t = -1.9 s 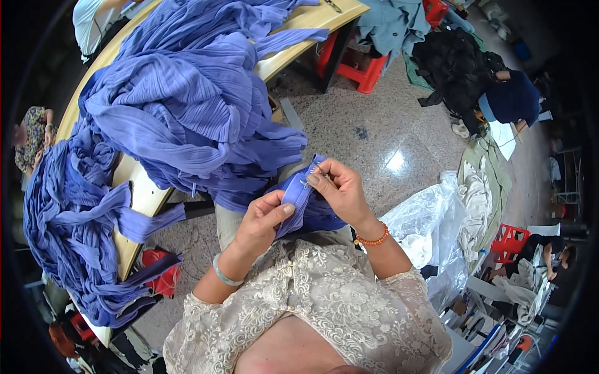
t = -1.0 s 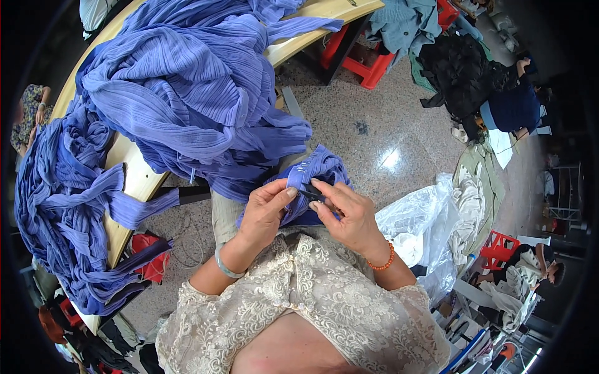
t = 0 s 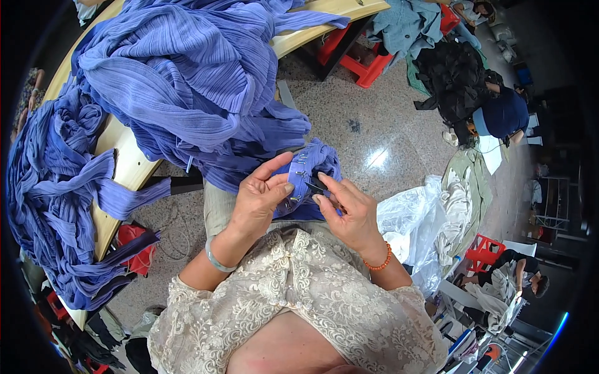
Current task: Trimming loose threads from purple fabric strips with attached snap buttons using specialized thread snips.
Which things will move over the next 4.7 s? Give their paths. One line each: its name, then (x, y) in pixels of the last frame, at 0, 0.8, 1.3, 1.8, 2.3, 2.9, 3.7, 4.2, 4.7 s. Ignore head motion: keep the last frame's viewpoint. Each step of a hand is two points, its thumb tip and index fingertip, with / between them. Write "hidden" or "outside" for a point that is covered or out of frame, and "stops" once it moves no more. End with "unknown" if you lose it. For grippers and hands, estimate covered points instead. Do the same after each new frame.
black thread snips: (321, 191) (312, 199) (324, 191) (303, 202) (325, 184) (336, 172) (322, 186) (309, 193) (306, 191)
left hand: (291, 186)/(290, 155) (290, 188)/(288, 156) (288, 189)/(285, 157) (288, 191)/(285, 157) (290, 194)/(289, 159) (296, 197)/(296, 169) (288, 193)/(289, 161) (296, 197)/(300, 184) (279, 179)/(282, 175)
right hand: (319, 200)/(323, 176) (313, 208)/(312, 183) (316, 200)/(319, 175) (310, 204)/(303, 183) (315, 189)/(318, 184) (323, 176)/(323, 174) (308, 188)/(311, 186) (302, 196)/(308, 187) (305, 202)/(312, 182)

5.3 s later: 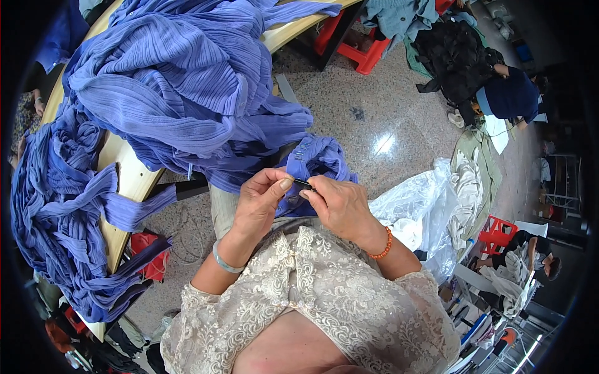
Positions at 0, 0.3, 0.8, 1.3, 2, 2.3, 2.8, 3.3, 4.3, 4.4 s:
purple garment with snap-button strip: (300, 170) (303, 172) (275, 192) (265, 215) (242, 174) (248, 171) (264, 149) (278, 146) stops
black thread snips: (304, 184) (337, 167) (296, 167) (315, 154) (270, 117) (289, 156) (291, 161) (313, 145) (298, 151) (298, 151)
left hand: (285, 181)/(287, 178) (284, 181)/(286, 176) (244, 169)/(261, 173) (248, 240)/(248, 223) (215, 198)/(236, 186) (233, 169)/(253, 158) (251, 144)/(267, 138) (266, 146)/(266, 125) (266, 153)/(266, 152) (265, 152)/(266, 152)
right hand: (305, 195)/(314, 185) (320, 172)/(329, 171) (288, 179)/(280, 169) (298, 194)/(287, 179) (262, 131)/(256, 133) (267, 164)/(260, 144) (293, 150)/(281, 137) (304, 150)/(304, 143) (302, 165)/(300, 145) (301, 164)/(300, 145)

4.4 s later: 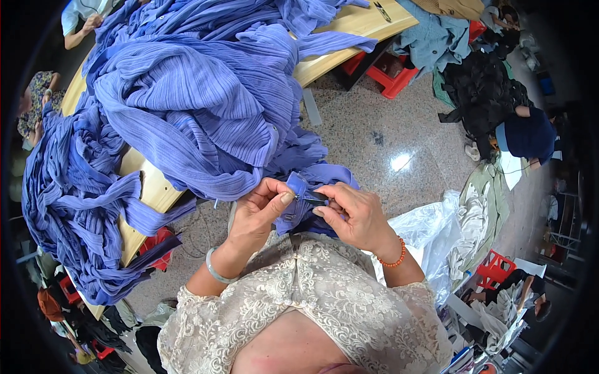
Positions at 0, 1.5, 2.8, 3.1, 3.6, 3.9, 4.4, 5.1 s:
purple garment with snap-button strip: (299, 194) (304, 201) (303, 191) (303, 192) (303, 193) (304, 194) (310, 193) (311, 189)
black thread snips: (318, 199) (322, 181) (317, 213) (332, 205) (331, 216) (344, 227) (328, 204) (332, 200)
left hand: (288, 196)/(289, 194) (295, 202)/(296, 169) (288, 191)/(298, 195) (287, 188)/(298, 194) (291, 190)/(300, 192) (292, 188)/(301, 184) (298, 193)/(304, 184) (300, 191)/(306, 182)
right hand: (318, 211)/(321, 193) (314, 187)/(305, 169) (326, 205)/(321, 199) (334, 205)/(324, 193) (340, 209)/(325, 204) (333, 239)/(329, 218) (329, 215)/(327, 196) (334, 213)/(335, 195)

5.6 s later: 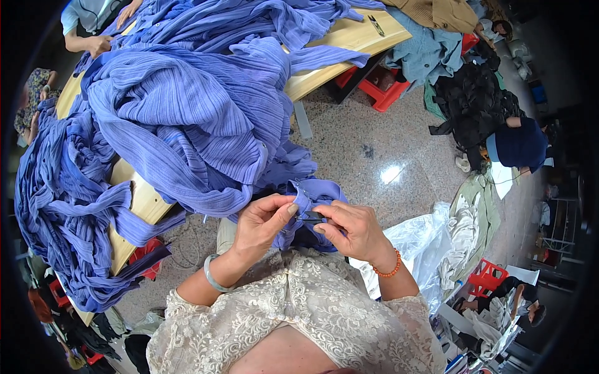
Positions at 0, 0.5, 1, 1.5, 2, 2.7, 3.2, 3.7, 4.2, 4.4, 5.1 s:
black thread snips: (315, 218) (312, 219) (332, 207) (347, 206) (323, 203) (331, 183) (323, 208) (319, 209) (318, 208) (317, 207) (324, 205)
right hand: (318, 228)/(319, 211) (317, 227)/(318, 212) (314, 220)/(321, 202) (330, 201)/(330, 199) (299, 208)/(297, 199) (318, 188)/(320, 171) (323, 217)/(327, 195) (319, 221)/(324, 198) (317, 220)/(321, 198) (318, 219)/(322, 197) (315, 208)/(318, 206)

